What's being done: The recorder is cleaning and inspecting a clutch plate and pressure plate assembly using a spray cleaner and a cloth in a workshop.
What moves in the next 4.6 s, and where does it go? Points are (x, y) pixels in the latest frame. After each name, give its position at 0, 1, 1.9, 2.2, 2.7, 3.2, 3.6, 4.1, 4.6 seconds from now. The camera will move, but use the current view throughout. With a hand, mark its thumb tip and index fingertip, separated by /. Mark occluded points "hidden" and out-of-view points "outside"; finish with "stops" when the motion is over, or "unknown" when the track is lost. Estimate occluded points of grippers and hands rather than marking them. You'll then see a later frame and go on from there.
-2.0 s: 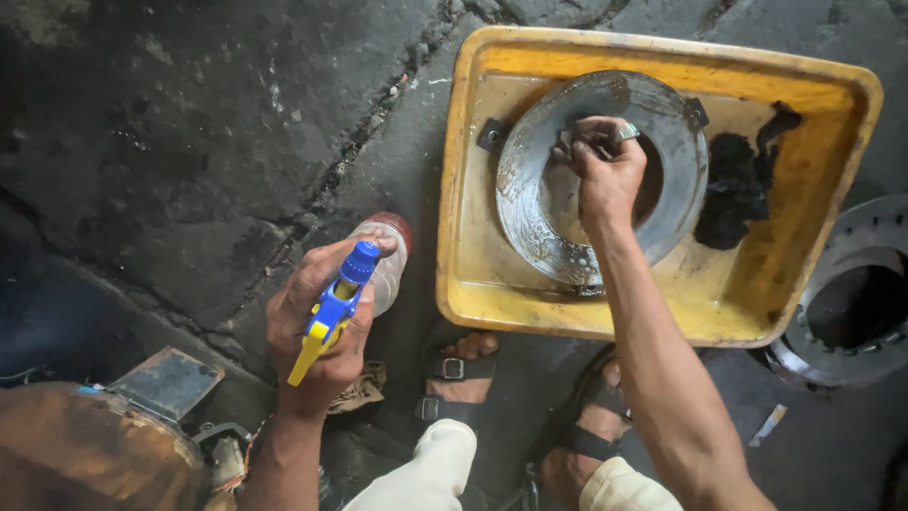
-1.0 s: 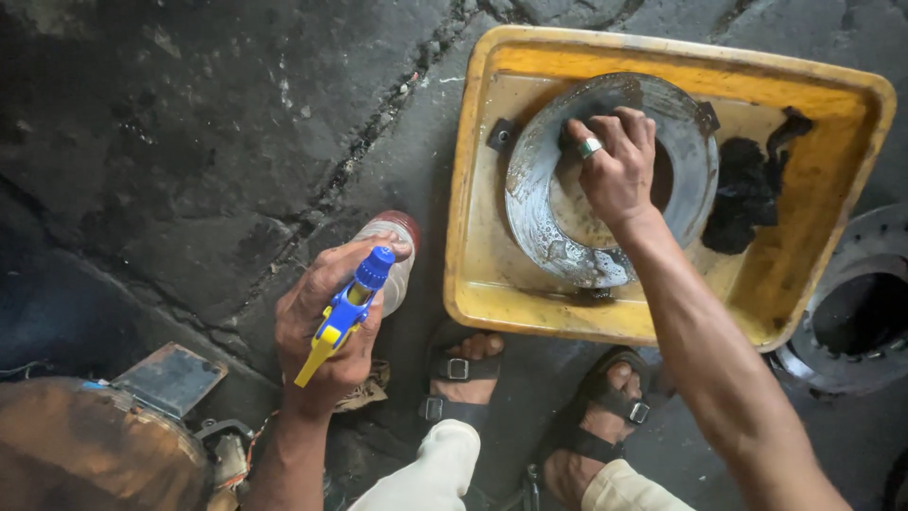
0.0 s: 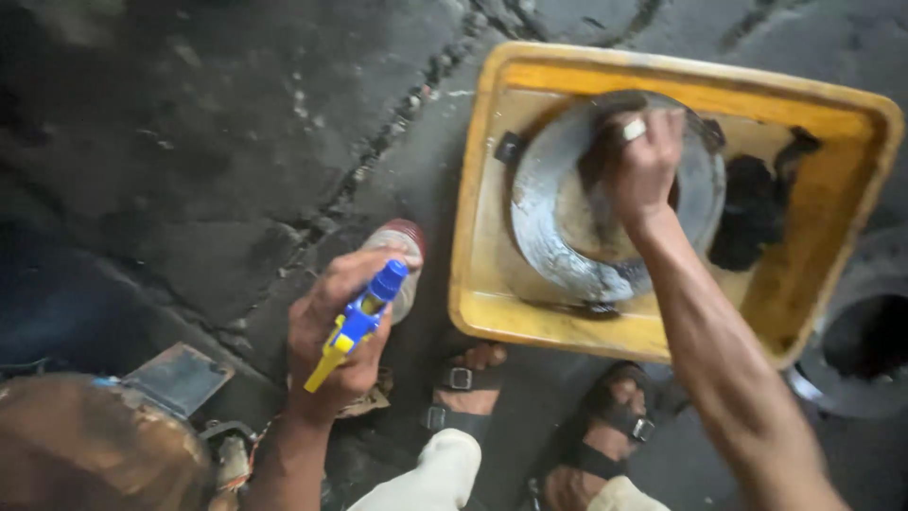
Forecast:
clear spray bottle with blue and yellow trigger: (372, 295) (370, 291) (376, 291) (374, 293) (372, 296) (381, 296) (387, 293) (393, 299) (412, 300)
small dark piece of sandpaper: (610, 138) (595, 122) (544, 159) (550, 157) (529, 227) (531, 198) (538, 221) (597, 288) (591, 297)
left hand: (382, 299)/(377, 257) (385, 305)/(385, 263) (387, 304)/(397, 261) (386, 302)/(394, 262) (394, 305)/(402, 262) (397, 303)/(410, 262) (392, 300)/(407, 259) (400, 296)/(408, 254) (419, 296)/(431, 253)
right hand: (608, 145)/(601, 130) (603, 121)/(599, 101) (551, 156)/(541, 141) (559, 153)/(551, 147) (546, 206)/(532, 198) (539, 221)/(523, 195) (536, 257)/(521, 234) (601, 300)/(592, 278) (612, 311)/(608, 285)

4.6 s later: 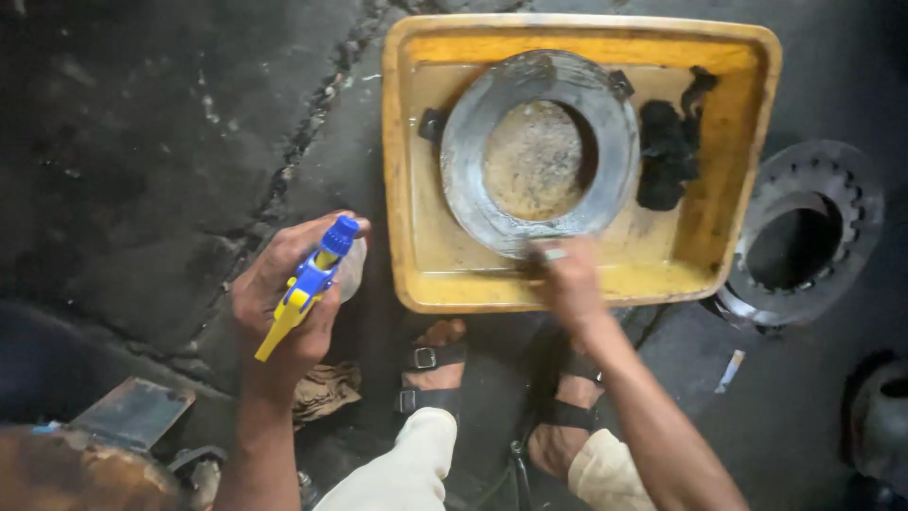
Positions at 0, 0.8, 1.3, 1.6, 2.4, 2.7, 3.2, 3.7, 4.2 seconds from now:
small dark piece of sandpaper: (536, 257) (550, 259) (611, 202) (607, 238) (620, 109) (627, 201) (628, 196) (614, 190) (612, 154)
left hand: (335, 272)/(335, 226) (333, 277)/(337, 234) (327, 278)/(327, 239) (335, 272)/(339, 228) (323, 277)/(328, 237) (318, 271)/(321, 230) (327, 268)/(329, 229) (350, 282)/(352, 244) (334, 296)/(336, 251)
right hand: (559, 267)/(549, 242) (558, 262)/(552, 240) (617, 202)/(612, 187) (613, 229)/(607, 212) (626, 113)/(622, 107) (638, 191)/(627, 181) (639, 190)/(628, 179) (625, 179)/(613, 169) (613, 147)/(607, 134)

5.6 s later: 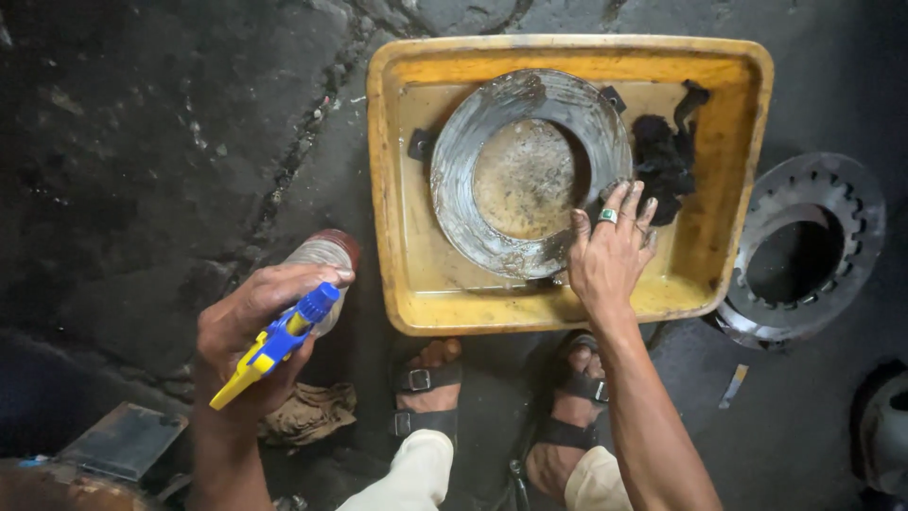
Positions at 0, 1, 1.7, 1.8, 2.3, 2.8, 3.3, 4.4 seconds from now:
small dark piece of sandpaper: (597, 210) (626, 210) (618, 208) (616, 207) (623, 201) (634, 204) (637, 197) (599, 187)
right hand: (578, 211)/(627, 183) (628, 207)/(632, 180) (627, 201)/(627, 190) (624, 203)/(621, 189) (627, 200)/(631, 183) (633, 199)/(633, 193) (645, 189)/(639, 179) (614, 200)/(605, 172)

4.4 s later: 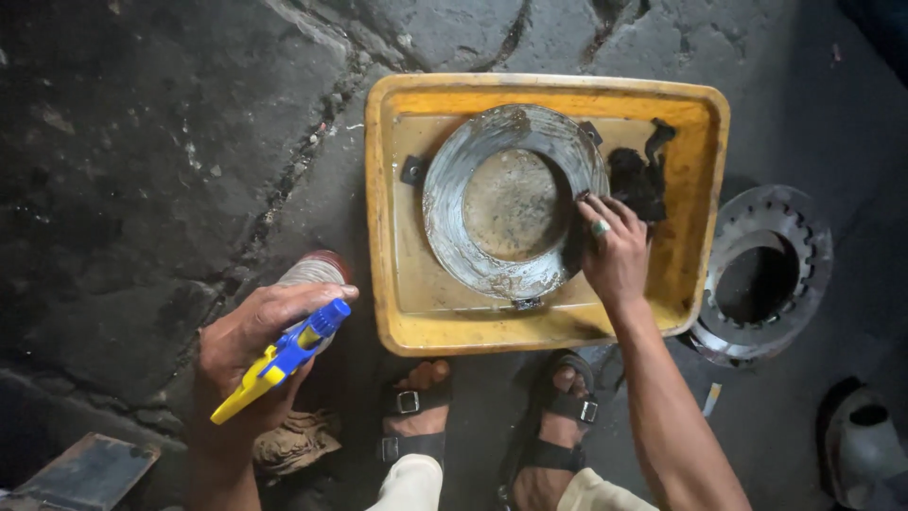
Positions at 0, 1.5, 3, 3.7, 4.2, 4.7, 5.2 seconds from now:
clear spray bottle with blue and yellow trigger: (288, 321) (317, 306) (333, 250) (335, 252) (331, 260) stops
small dark piece of sandpaper: (583, 213) (546, 257) (584, 146) (482, 136) (486, 124) (485, 137) (499, 135)
left hand: (327, 329)/(330, 295) (322, 399)/(331, 355) (340, 299)/(346, 265) (340, 306)/(354, 266) (352, 318)/(362, 278) stops
right hand: (598, 225)/(588, 199) (550, 262)/(551, 245) (582, 143)/(593, 132) (500, 140)/(494, 123) (506, 132)/(500, 115) (498, 154)/(491, 136) (494, 163)/(487, 144)

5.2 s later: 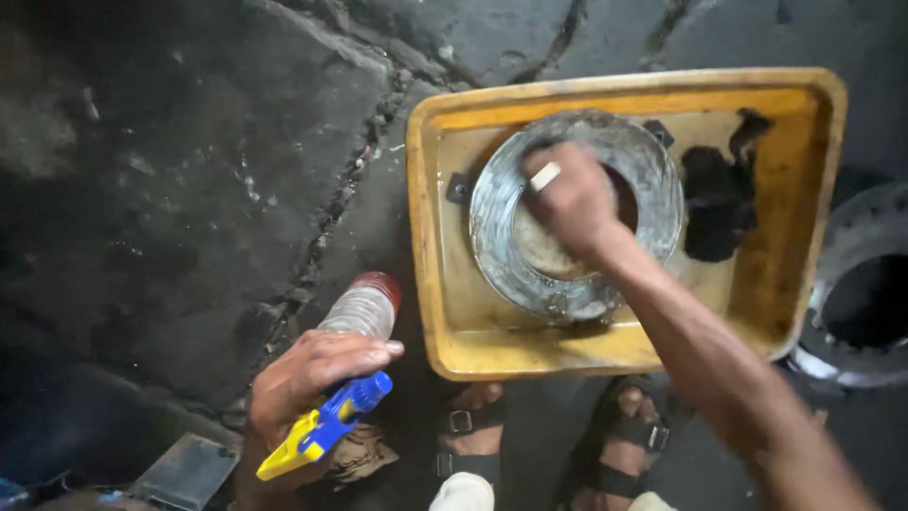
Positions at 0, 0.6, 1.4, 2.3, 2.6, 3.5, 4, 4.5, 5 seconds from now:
clear spray bottle with blue and yellow trigger: (340, 345) (335, 345) (325, 346) (318, 351) (329, 346) (330, 349) stops
small dark piece of sandpaper: (533, 162) (490, 222) (509, 272) (503, 257) (550, 297) (580, 287) (544, 297) (624, 260) (653, 215)
left hand: (359, 402)/(371, 353) (357, 385)/(368, 347) (345, 380)/(351, 335) (341, 384)/(346, 336) (350, 372)/(353, 330) (356, 367)/(358, 325) (362, 368)/(363, 332) (364, 379)/(368, 337) (357, 383)/(357, 338)
right hand: (529, 191)/(520, 173) (518, 230)/(501, 217) (514, 308)/(489, 281) (522, 285)/(504, 258) (569, 339)/(543, 307) (573, 316)/(572, 273) (566, 308)/(557, 286) (634, 261)/(619, 249) (652, 218)/(646, 205)

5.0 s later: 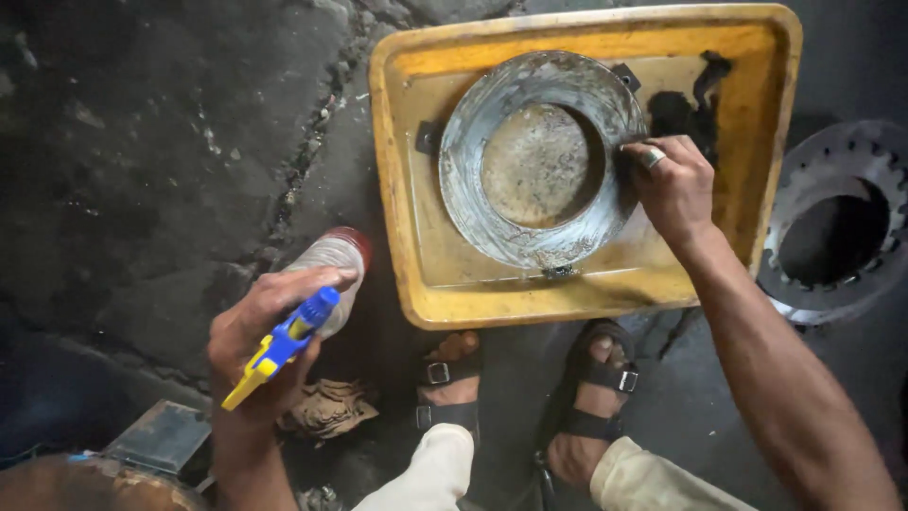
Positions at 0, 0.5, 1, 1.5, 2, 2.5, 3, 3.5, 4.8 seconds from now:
clear spray bottle with blue and yellow trigger: (306, 295) (303, 301) (302, 297) (315, 290) (274, 301) stops
small dark piece of sandpaper: (626, 163) (613, 123) (610, 115) (664, 194) (742, 153) (823, 229) (768, 374) (730, 357) (730, 357)
wet black cloth: (681, 122) (681, 122) (681, 122) (681, 122) (681, 122) (681, 122) (681, 122) (681, 122) (592, 82)
left hand: (326, 325)/(324, 281) (318, 324)/(316, 286) (319, 323)/(315, 281) (341, 332)/(287, 250) (277, 368)/(263, 343) (338, 371)/(339, 351) (279, 364)/(294, 326) (407, 394)/(417, 363) (391, 397)/(402, 364)
right hand: (626, 170)/(620, 157) (627, 122)/(616, 114) (620, 119)/(610, 105) (658, 201)/(656, 188) (749, 158)/(749, 138) (842, 247)/(830, 235) (794, 381)/(792, 363) (814, 290)/(809, 269) (574, 97)/(589, 67)

